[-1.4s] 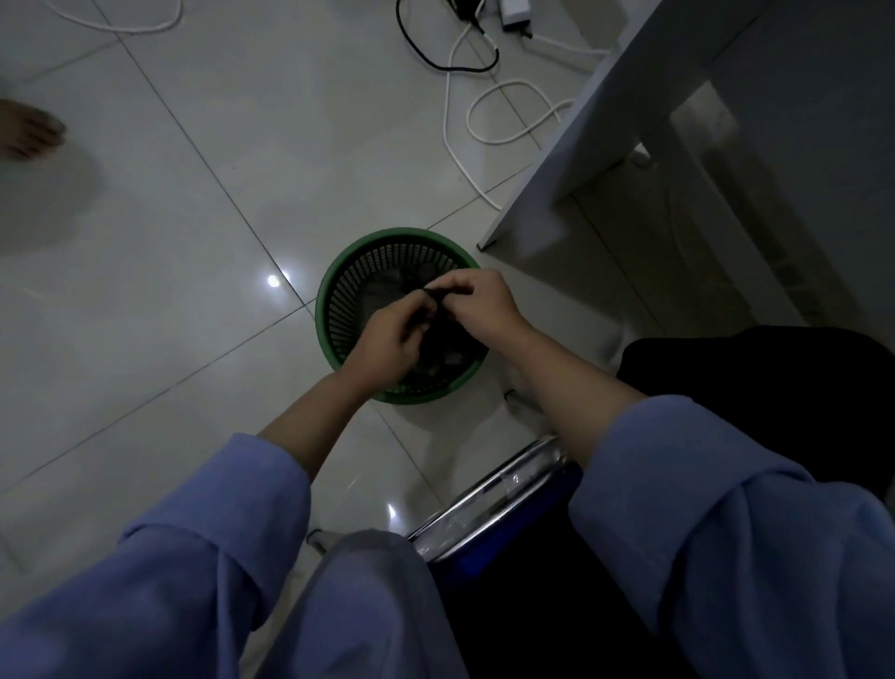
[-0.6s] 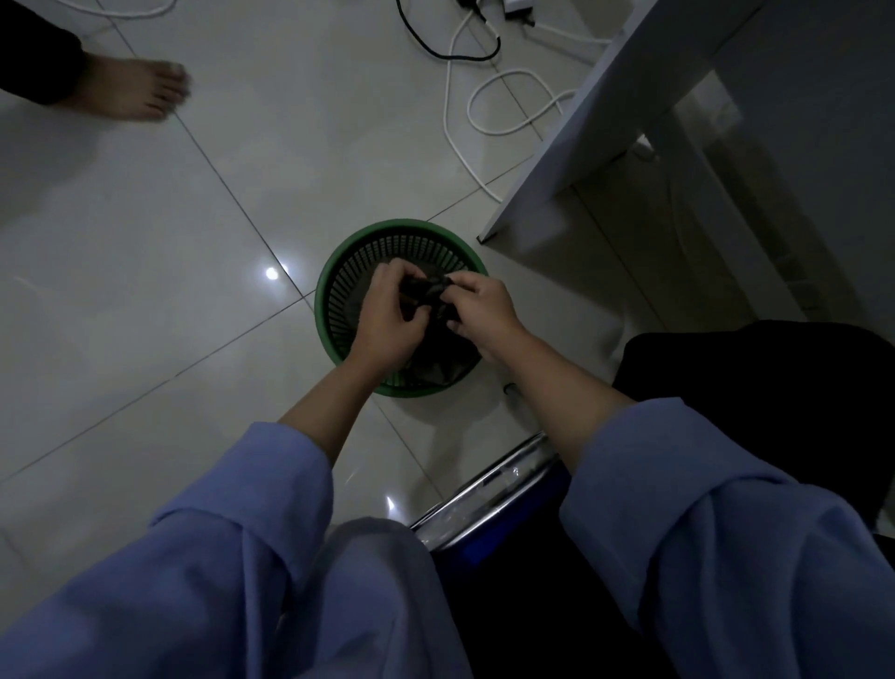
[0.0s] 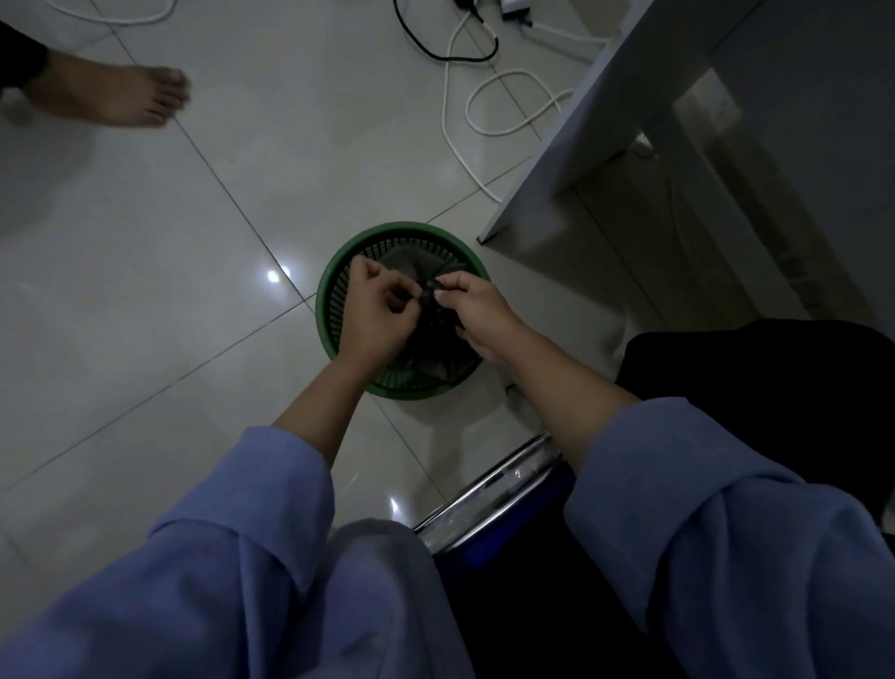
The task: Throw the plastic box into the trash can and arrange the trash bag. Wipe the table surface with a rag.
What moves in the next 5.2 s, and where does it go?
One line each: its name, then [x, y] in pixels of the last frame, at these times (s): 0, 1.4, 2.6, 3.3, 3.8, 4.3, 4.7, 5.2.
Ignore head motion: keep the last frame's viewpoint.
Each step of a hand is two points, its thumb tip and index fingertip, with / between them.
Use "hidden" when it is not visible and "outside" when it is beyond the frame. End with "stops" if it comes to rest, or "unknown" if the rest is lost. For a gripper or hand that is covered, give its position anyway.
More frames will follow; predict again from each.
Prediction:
black trash bag: [424, 311] [406, 318] [446, 315] stops
left hand: [412, 299]/[416, 298] [404, 321]/[397, 323] [387, 276]/[388, 279] unknown
right hand: [437, 294]/[428, 284] [413, 317]/[412, 317] [421, 266]/[431, 271] unknown

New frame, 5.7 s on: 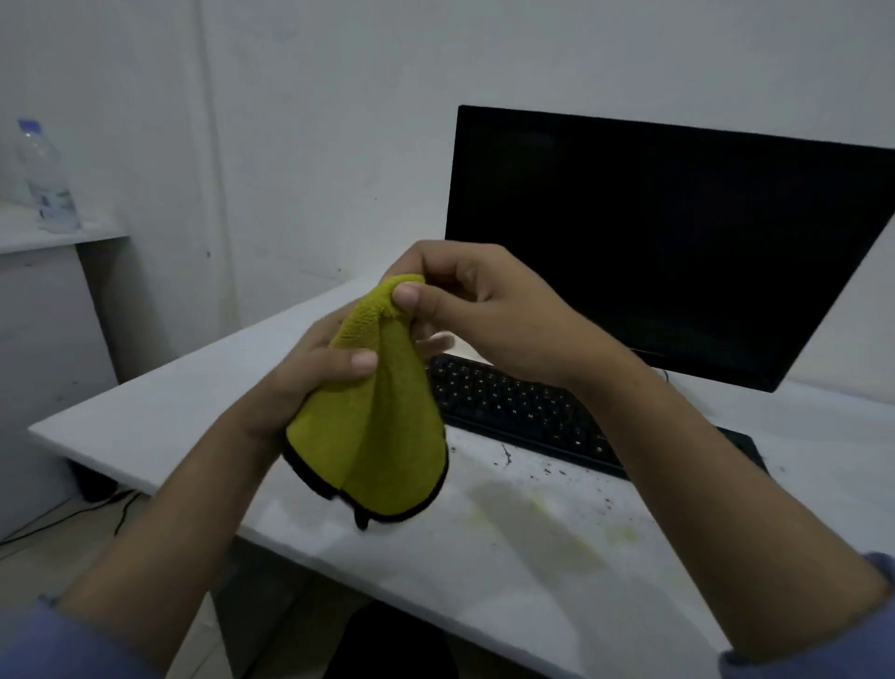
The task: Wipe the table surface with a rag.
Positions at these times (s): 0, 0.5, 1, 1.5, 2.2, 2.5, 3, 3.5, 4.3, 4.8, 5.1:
yellow and grey rag: [369, 413] [376, 448] [365, 470] [353, 489] [363, 498] [348, 480] [393, 500] [371, 503] [387, 497] [401, 502] [421, 490]
left hand: [398, 368]/[433, 317] [424, 365]/[427, 363] [411, 431]/[422, 424] [401, 455]/[422, 445] [442, 498]/[460, 475] [394, 483]/[403, 454] [426, 514]/[439, 503] [418, 505]/[436, 485] [410, 526]/[437, 463] [425, 512]/[446, 489] [457, 494]/[474, 478]
right hand: [393, 292]/[380, 307] [552, 448]/[529, 418] [721, 606]/[723, 554] [719, 603]/[726, 546] [719, 604]/[728, 550] [726, 613]/[721, 550] [751, 612]/[746, 545] [766, 623]/[742, 546] [768, 625]/[742, 549] [769, 627]/[743, 550] [757, 621]/[741, 550]

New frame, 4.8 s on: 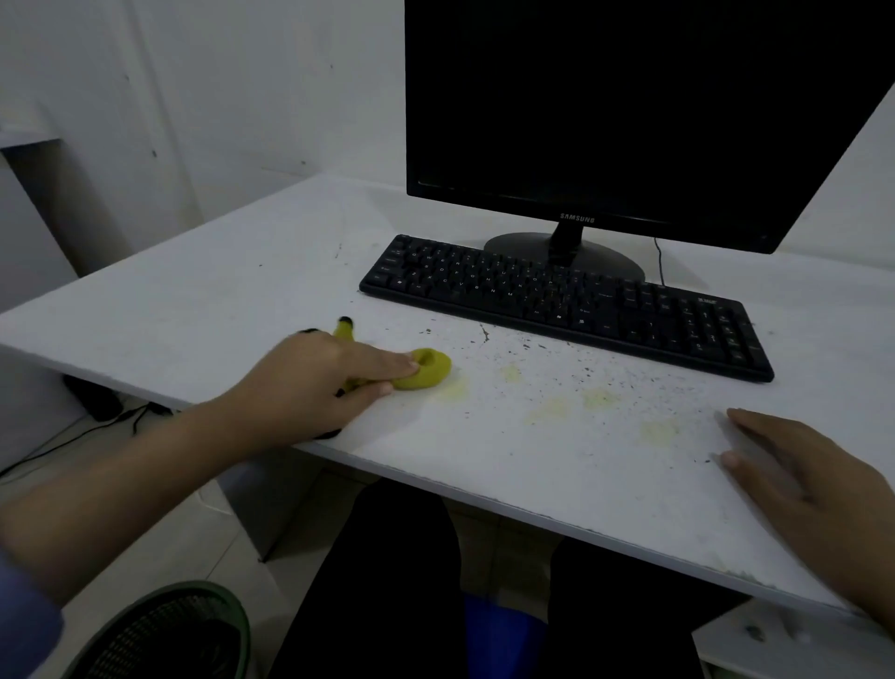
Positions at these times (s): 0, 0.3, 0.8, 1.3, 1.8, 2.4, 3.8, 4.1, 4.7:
yellow and grey rag: [366, 375] [388, 364] [374, 388] [351, 325] [413, 386] [381, 379] [379, 396] [384, 391] [454, 430]
left hand: [392, 384]/[417, 364] [427, 367]/[446, 353] [425, 352]/[416, 354] [395, 223]/[387, 248] [489, 413]/[487, 355] [477, 412]/[479, 339] [309, 314]/[316, 308] [322, 331]/[325, 310] [339, 344]/[325, 318]
right hand: [735, 460]/[719, 404] [724, 457]/[717, 404] [727, 456]/[720, 412] [719, 449]/[720, 420] [725, 459]/[721, 421] [724, 457]/[720, 420] [339, 412]/[377, 338] [363, 390]/[391, 335] [464, 426]/[448, 367]

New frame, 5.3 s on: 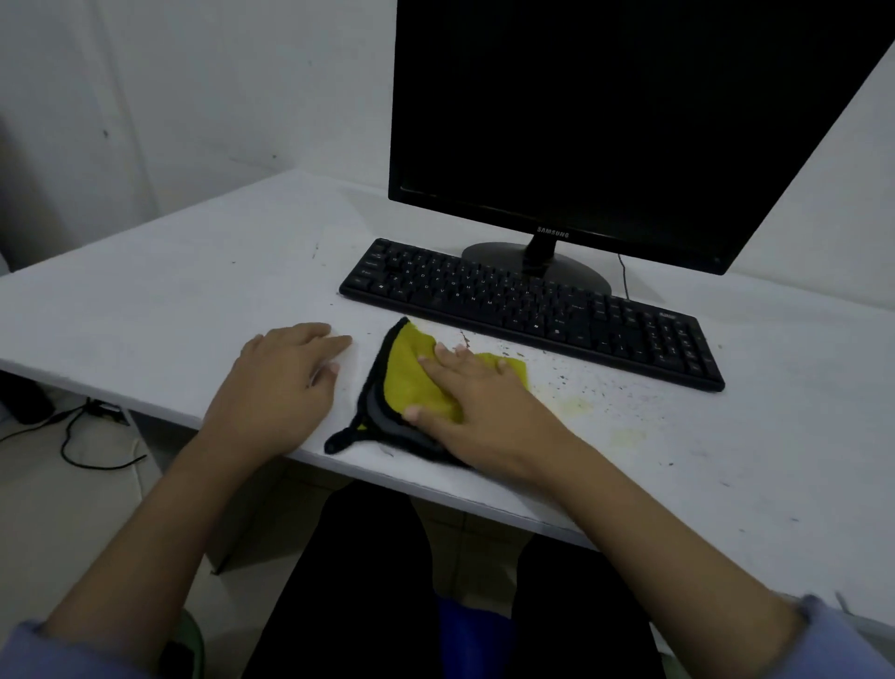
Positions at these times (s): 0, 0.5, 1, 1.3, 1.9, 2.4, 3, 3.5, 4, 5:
yellow and grey rag: [436, 392] [445, 372] [417, 418] [456, 384] [355, 360] [424, 434] [606, 438] [544, 426] [636, 431] [764, 472]
left hand: [330, 358]/[349, 327] [320, 351]/[333, 321] [304, 325]/[319, 316] [291, 313]/[303, 305] [280, 308]/[300, 293] [342, 346]/[354, 325] [460, 412]/[448, 358] [439, 401]/[449, 357] [434, 400]/[448, 361] [432, 395]/[447, 360]
right hand: [411, 403]/[418, 348] [418, 372]/[421, 329] [387, 430]/[377, 373] [439, 378]/[434, 339] [317, 369]/[314, 326] [420, 462]/[393, 408] [595, 469]/[584, 393] [524, 432]/[513, 377] [606, 428]/[613, 380] [726, 463]/[731, 415]

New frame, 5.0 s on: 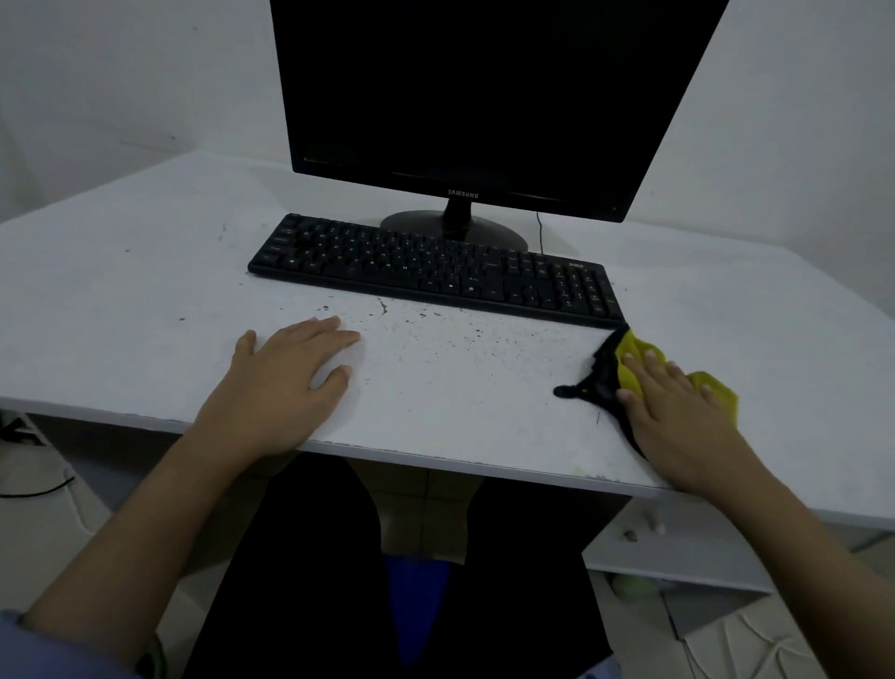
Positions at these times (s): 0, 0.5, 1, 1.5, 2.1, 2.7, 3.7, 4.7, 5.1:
yellow and grey rag: [654, 392] [522, 395] [485, 378] [296, 326] [195, 363] [384, 354] [476, 381] [578, 358] [592, 414]
left hand: [345, 359]/[361, 324] [348, 354]/[358, 319] [148, 310]/[153, 290] [130, 286]/[156, 293] [78, 266]/[125, 275] [138, 300]/[139, 292] [527, 430]/[525, 354] [644, 383]/[651, 346] [642, 445]/[671, 431]
right hand: [623, 388]/[628, 347] [504, 405]/[482, 356] [474, 396]/[447, 333] [243, 344]/[270, 284] [159, 381]/[128, 337] [351, 354]/[350, 311] [677, 399]/[671, 362] [713, 391]/[695, 372] [717, 405]/[715, 412]

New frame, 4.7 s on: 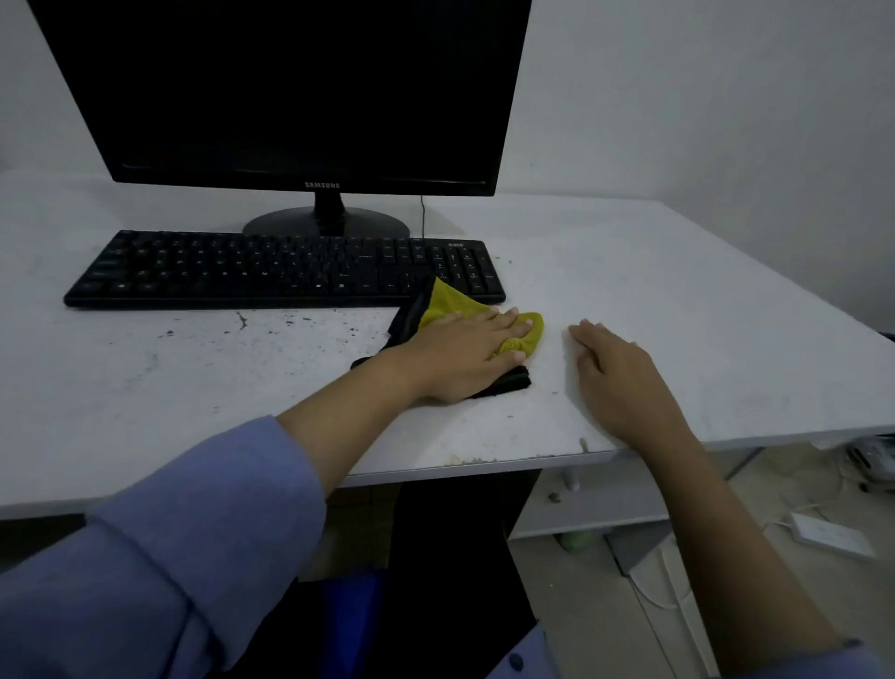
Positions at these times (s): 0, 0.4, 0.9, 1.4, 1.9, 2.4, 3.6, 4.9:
yellow and grey rag: [459, 340] [466, 397] [494, 342] [470, 405] [474, 367] [388, 364] [75, 395] [139, 417]
left hand: [521, 354]/[528, 315] [512, 419]/[544, 398] [542, 344]/[550, 321] [514, 430]/[551, 410] [541, 371]/[546, 331] [442, 343]/[419, 308] [149, 350]/[122, 317] outside
right hand: [585, 350]/[572, 334] [592, 363]/[594, 369] [583, 366]/[588, 335] [608, 363]/[590, 339] [596, 368]/[588, 339] [596, 369]/[590, 348] [484, 369]/[476, 335] [59, 469]/[13, 410]

